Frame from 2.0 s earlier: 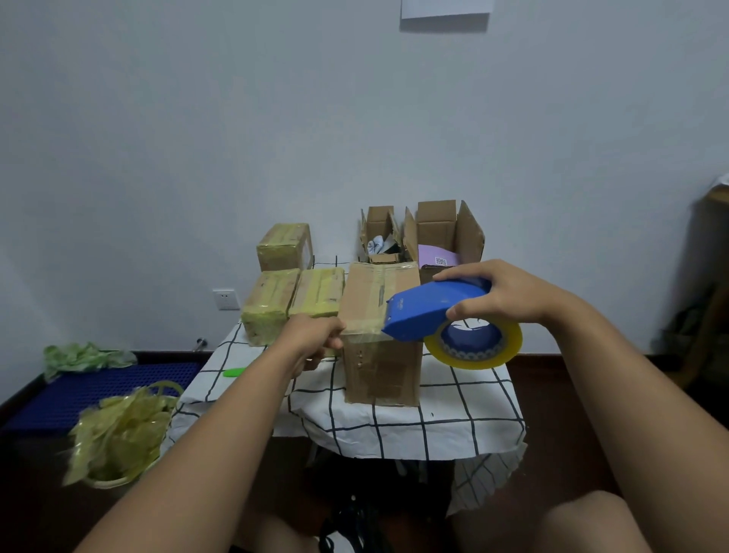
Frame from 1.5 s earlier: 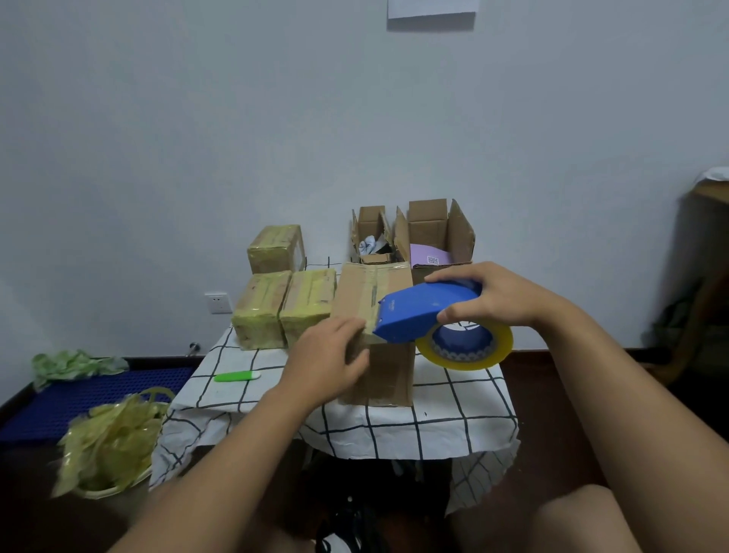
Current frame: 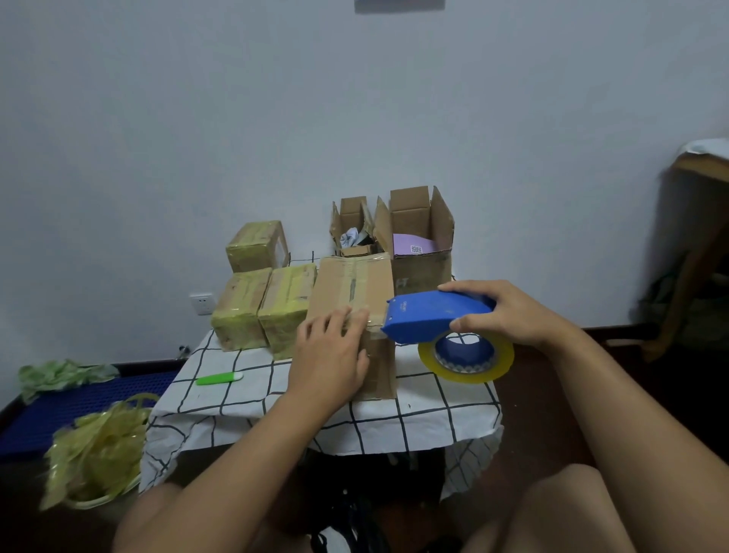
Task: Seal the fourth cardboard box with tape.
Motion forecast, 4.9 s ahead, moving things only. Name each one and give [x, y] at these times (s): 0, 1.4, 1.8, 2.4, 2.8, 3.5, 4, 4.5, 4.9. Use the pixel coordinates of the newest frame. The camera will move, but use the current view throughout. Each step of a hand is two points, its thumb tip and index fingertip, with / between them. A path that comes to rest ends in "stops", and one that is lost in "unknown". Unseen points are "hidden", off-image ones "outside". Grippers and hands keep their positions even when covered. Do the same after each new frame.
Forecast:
blue tape dispenser with yellow tape roll: [449, 330] [468, 334] [459, 352] [425, 316] [424, 323] stops
left hand: [361, 354]/[358, 314] [380, 338]/[391, 315] [384, 333]/[394, 306] [379, 362]/[392, 328] [393, 339]/[392, 315] [389, 325]/[384, 323] [374, 342]/[397, 322] [391, 323]/[401, 304] [385, 332]/[396, 297]
right hand: [452, 323]/[436, 290] [463, 331]/[446, 296] [431, 348]/[421, 330] [418, 317]/[448, 294] [419, 333]/[450, 307] [420, 336]/[452, 312] stops

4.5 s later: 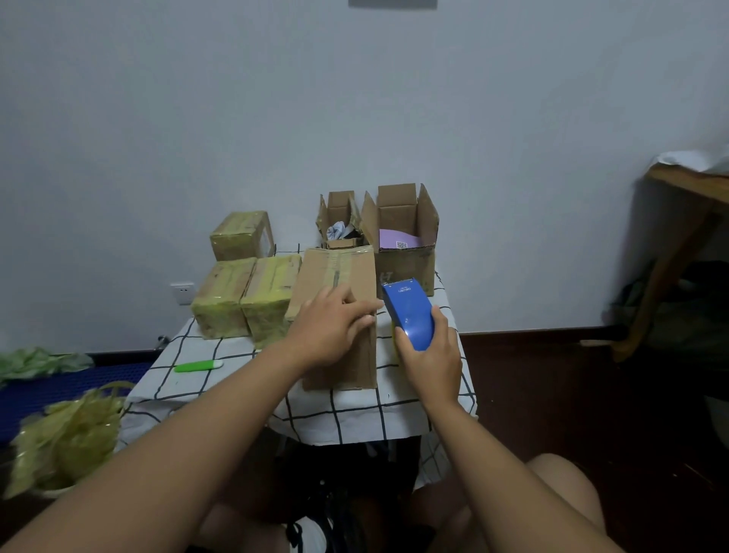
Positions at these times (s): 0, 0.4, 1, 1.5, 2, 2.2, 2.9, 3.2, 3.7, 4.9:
left hand: [373, 312]/[383, 294] [367, 321]/[379, 287] [354, 312]/[355, 307] [357, 316]/[352, 315] [359, 319]/[354, 303] [344, 307]/[347, 299] [347, 319]/[345, 306] [345, 319]/[337, 294] [329, 320]/[331, 302] [317, 319]/[323, 300]

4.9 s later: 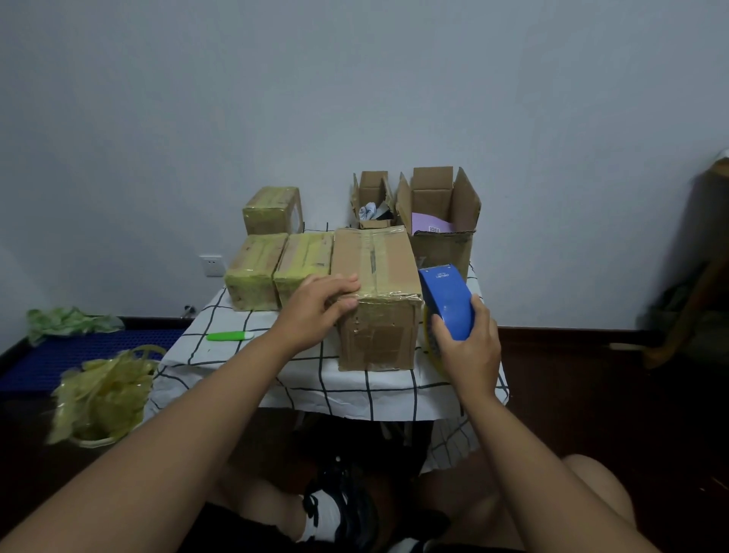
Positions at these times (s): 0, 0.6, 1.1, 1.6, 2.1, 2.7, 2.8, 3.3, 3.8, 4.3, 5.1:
left hand: [353, 298]/[360, 280] [354, 301]/[359, 276] [344, 303]/[346, 282] [345, 303]/[346, 281] [340, 304]/[346, 283] [365, 322]/[333, 299] [366, 319]/[334, 297] [336, 299]/[337, 308] [335, 292]/[339, 294] [336, 291]/[340, 283] [343, 293]/[350, 282]

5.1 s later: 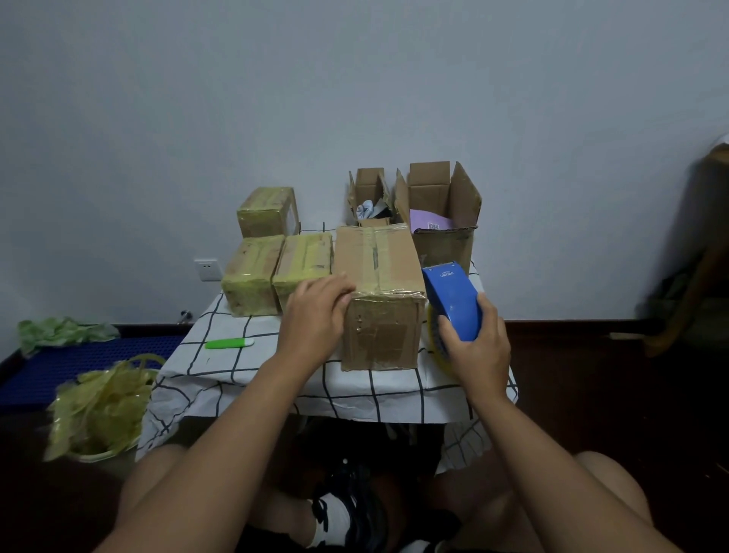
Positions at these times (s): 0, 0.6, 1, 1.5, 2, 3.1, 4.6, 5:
blue tape dispenser with yellow tape roll: [451, 303] [458, 302] [463, 226] [406, 254] [396, 266] [427, 249] [498, 216] [481, 227]
large closed brown cardboard box: [379, 296] [374, 298] [374, 298] [374, 298] [374, 298] [374, 298] [409, 309] [408, 311]
left hand: [346, 296]/[353, 285] [333, 279]/[340, 271] [330, 262]/[336, 257] [350, 223]/[355, 202] [341, 234]/[346, 206] [334, 233]/[337, 236] [404, 318]/[432, 284] [436, 330]/[433, 289]
right hand: [444, 318]/[478, 293] [453, 297]/[482, 280] [467, 219]/[495, 187] [430, 223]/[417, 208] [420, 236]/[400, 242] [454, 220]/[434, 222] [545, 198]/[527, 198] [526, 211]/[507, 211]

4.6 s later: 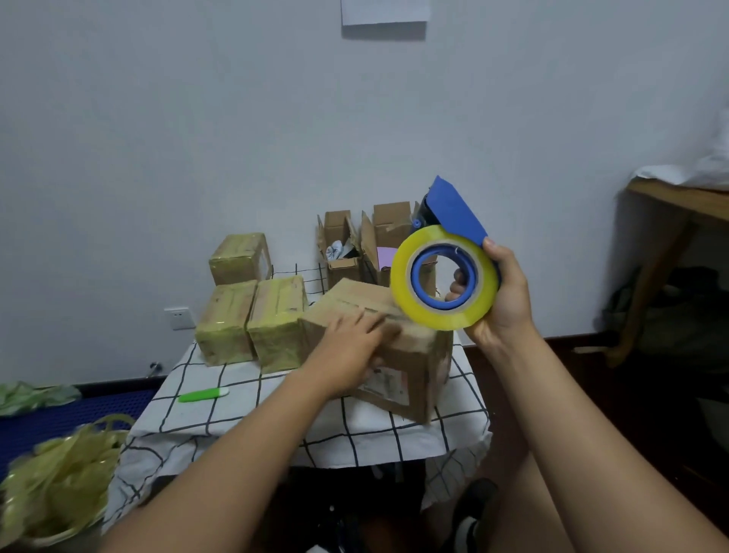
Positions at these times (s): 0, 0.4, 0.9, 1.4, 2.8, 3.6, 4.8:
blue tape dispenser with yellow tape roll: [444, 260] [431, 269] [411, 282] [387, 299] [433, 315] [434, 319] [422, 334]
large closed brown cardboard box: [379, 345] [377, 348] [352, 346] [349, 345] [349, 345] [349, 345] [342, 344]
left hand: [375, 355]/[398, 320] [403, 364]/[399, 326] [341, 347]/[350, 321] [323, 269]/[342, 301] [309, 330]/[305, 335] [308, 338]/[304, 341] [324, 362]/[338, 330]
right hand: [481, 242]/[465, 244] [467, 254]/[451, 256] [442, 257]/[418, 257] [409, 283]/[403, 248] [436, 301]/[413, 276] [427, 305]/[408, 285] [421, 323]/[404, 298]

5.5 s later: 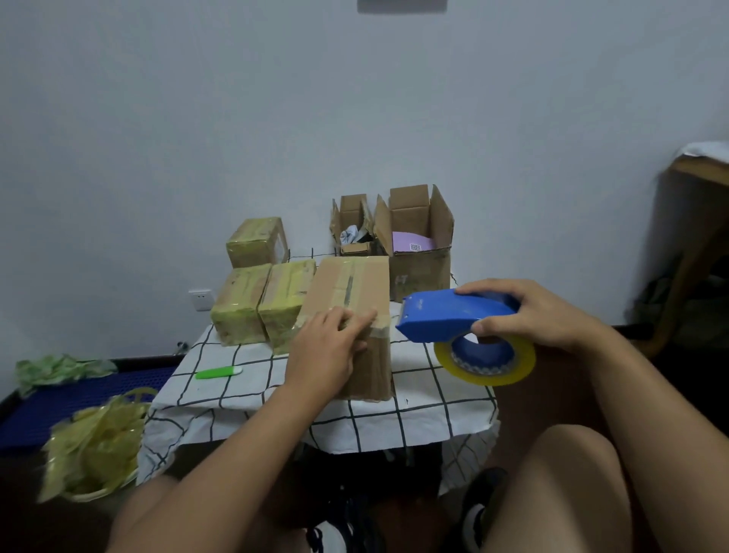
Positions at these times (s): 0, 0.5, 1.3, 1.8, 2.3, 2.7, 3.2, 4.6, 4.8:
blue tape dispenser with yellow tape roll: [467, 331] [454, 343] [457, 326] [467, 335] [430, 315] [428, 344] [429, 343] [405, 254] [406, 256]
left hand: [362, 346]/[367, 316] [360, 337]/[384, 302] [362, 335]/[386, 300] [356, 336]/[386, 300] [355, 328]/[396, 299] [365, 327]/[399, 301] [366, 332]/[382, 290] [366, 307]/[362, 313] [376, 318]/[361, 322]
right hand: [473, 328]/[455, 294] [459, 338]/[442, 309] [443, 312]/[425, 296] [445, 339]/[428, 315] [435, 302]/[443, 282] [434, 328]/[443, 312] [436, 326]/[445, 310] [417, 239]/[431, 220] [418, 239]/[432, 221]

